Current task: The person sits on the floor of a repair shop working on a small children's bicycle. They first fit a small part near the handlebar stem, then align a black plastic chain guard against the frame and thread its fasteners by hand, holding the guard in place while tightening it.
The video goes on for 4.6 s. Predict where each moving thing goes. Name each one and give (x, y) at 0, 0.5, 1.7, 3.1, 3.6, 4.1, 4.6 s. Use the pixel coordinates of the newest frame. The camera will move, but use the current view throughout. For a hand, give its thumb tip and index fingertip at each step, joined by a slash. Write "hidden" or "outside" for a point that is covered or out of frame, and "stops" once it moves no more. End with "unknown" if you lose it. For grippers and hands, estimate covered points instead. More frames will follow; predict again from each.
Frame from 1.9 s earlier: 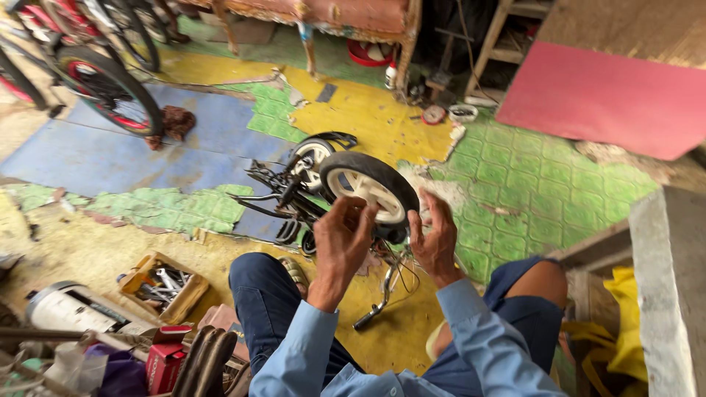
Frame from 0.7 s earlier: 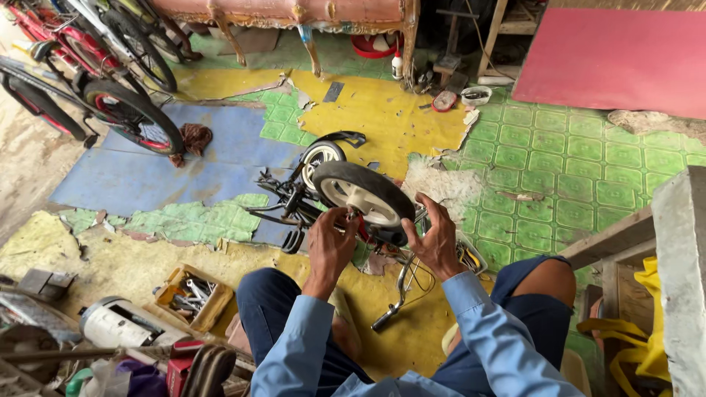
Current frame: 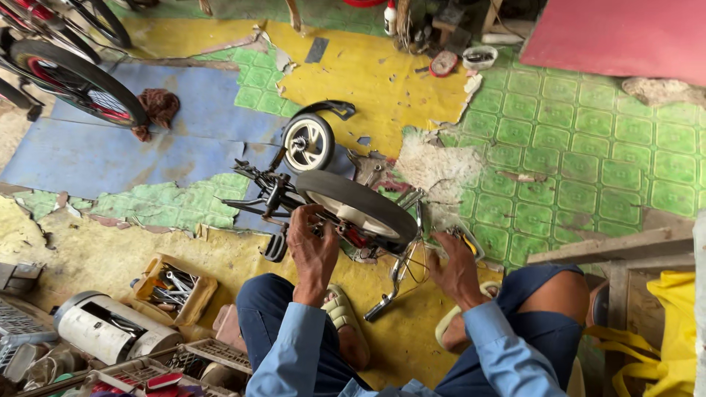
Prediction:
white-spoked bicycle wheel with gray-black tire: (356, 207) (356, 208) (355, 208) (353, 208) (355, 206) (341, 131) (341, 131)
left hand: (325, 223)/(318, 210) (332, 235)/(322, 224) (338, 223)/(330, 213) (346, 222)/(339, 216) (330, 182)/(315, 179) (353, 169)/(338, 169) (392, 182)/(371, 162)
right hand: (431, 252)/(432, 231) (424, 230)/(415, 213) (421, 225)/(422, 205) (427, 239)/(433, 223) (398, 214)/(402, 188) (423, 185)/(414, 184) (462, 180)/(459, 178)

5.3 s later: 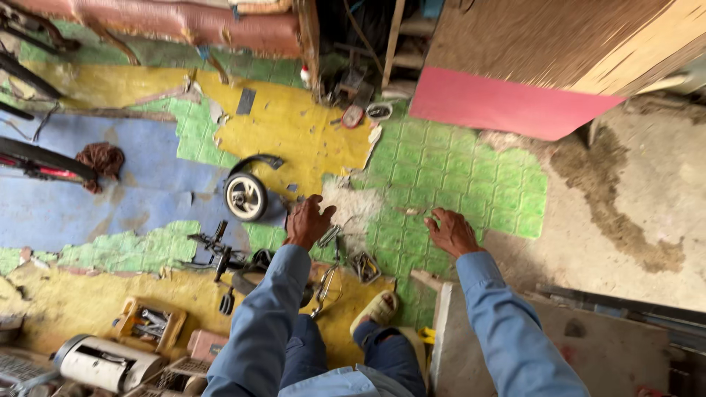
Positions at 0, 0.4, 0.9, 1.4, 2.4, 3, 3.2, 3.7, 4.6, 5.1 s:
left hand: (336, 209)/(320, 198) (365, 192)/(349, 181) (362, 175)/(347, 168) (320, 118)/(306, 121) (266, 134)/(262, 153) (263, 154)/(264, 172) (269, 153)/(271, 172) (277, 114)/(286, 130) (271, 87)/(276, 92) (245, 194)/(255, 208)
right hand: (426, 220)/(434, 216) (444, 219)/(451, 211) (415, 173)/(418, 161) (343, 105)/(337, 96) (257, 115)/(248, 118) (253, 124)/(245, 132) (254, 121)/(248, 135) (256, 97)/(260, 116) (231, 71)/(248, 94) (222, 196)/(220, 211)

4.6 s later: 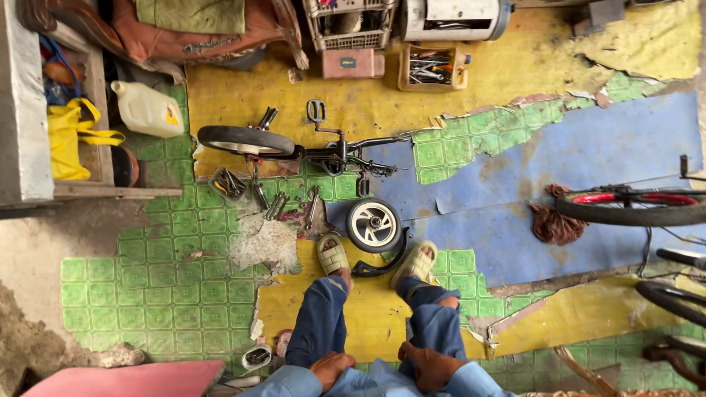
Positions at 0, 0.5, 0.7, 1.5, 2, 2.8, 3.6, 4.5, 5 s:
black curved plastic guard: (389, 265) (389, 265) (389, 265) (389, 265) (404, 265) (440, 171) (395, 154) (391, 161) (388, 162)
left hand: (363, 372)/(361, 365) (376, 234)/(365, 221) (361, 196)/(351, 192) (362, 207)/(356, 196) (359, 206)/(355, 200) (363, 205)/(359, 198) (347, 138)/(331, 123) (358, 137)/(353, 125) (348, 140)/(346, 128)
right hand: (419, 380)/(398, 354) (400, 226)/(398, 208) (404, 196)/(404, 183) (408, 239)/(413, 229) (424, 240)/(423, 240) (497, 126)/(493, 118) (453, 103)/(451, 98) (463, 108)/(460, 105) (455, 117)/(453, 115)

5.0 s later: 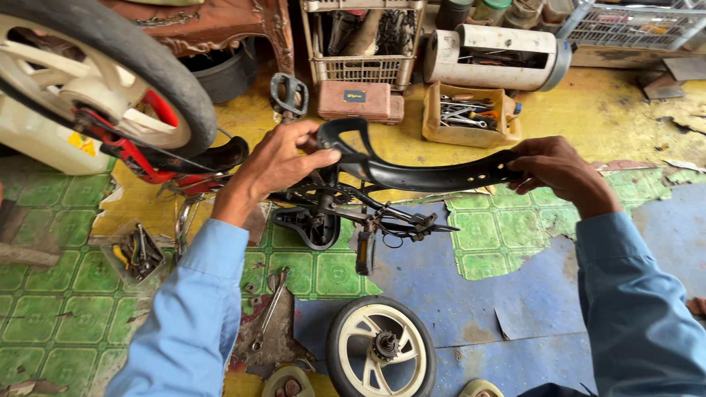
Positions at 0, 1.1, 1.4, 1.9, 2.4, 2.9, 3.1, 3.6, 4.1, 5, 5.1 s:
black curved plastic guard: (419, 178) (419, 180) (416, 180) (414, 183) (435, 186) (449, 193) (461, 196) (464, 194) (461, 198) (483, 207) (485, 207)
left hand: (336, 158)/(335, 144) (316, 152)/(318, 160) (314, 151)/(313, 161) (313, 148)/(318, 163) (329, 137)/(327, 157) (345, 140)/(343, 150) (345, 147)/(340, 153) (354, 161)/(348, 151) (371, 196)/(372, 189) (360, 205)/(357, 203) (366, 203)/(367, 198)
right hand: (513, 163)/(507, 163) (511, 167)/(509, 172) (509, 164)/(509, 170) (457, 168)/(461, 145) (373, 194)/(381, 151) (394, 193)/(400, 148) (404, 198)/(405, 160) (415, 203)/(414, 171) (414, 209)/(415, 176) (428, 204)/(432, 176) (429, 205)/(429, 176)

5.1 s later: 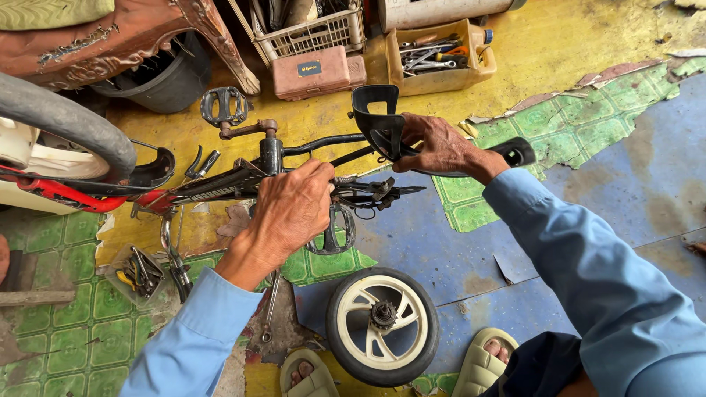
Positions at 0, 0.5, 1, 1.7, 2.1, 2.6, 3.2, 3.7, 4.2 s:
black curved plastic guard: (447, 160) (420, 171) (411, 170) (443, 184) (406, 195) (402, 194) (410, 187) (402, 174) (481, 194)
bicycle chain: (353, 189) (348, 176) (351, 169) (388, 188) (344, 192) (347, 199) (355, 220) (347, 241) (336, 245)
left hand: (325, 184)/(325, 178) (326, 172)/(328, 163) (329, 172)/(330, 164) (353, 185)/(348, 181) (301, 197)/(294, 191) (306, 207)/(299, 199) (299, 249)/(306, 246) (281, 263)/(289, 257) (283, 265)/(288, 267)
right hand: (398, 169)/(393, 138) (395, 175)/(372, 149) (391, 173)/(369, 153) (440, 178)/(405, 162) (393, 191)/(369, 173) (395, 199)/(376, 184) (408, 199)/(388, 176) (368, 202)/(375, 170) (422, 178)/(443, 165)

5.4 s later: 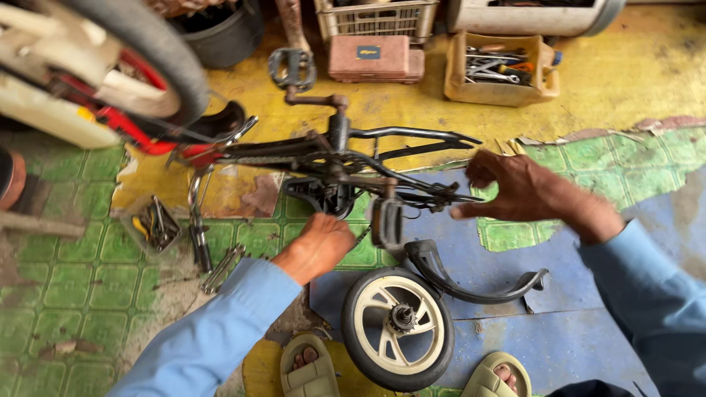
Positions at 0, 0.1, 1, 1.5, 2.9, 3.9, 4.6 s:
bicycle chain: (362, 234) (372, 223) (411, 214) (377, 222) (375, 245) (347, 223) (344, 228)
left hand: (335, 242)/(335, 248) (350, 238)/(345, 246) (380, 212)/(379, 215) (349, 226)/(351, 231) (344, 259)/(344, 259) (343, 271)/(349, 268) (334, 282)/(346, 278)
right hand: (455, 213)/(472, 181) (442, 210)/(450, 177) (452, 237)/(450, 236) (397, 259)/(398, 253) (381, 313)/(368, 269) (349, 249)/(347, 239) (348, 253)/(342, 244)

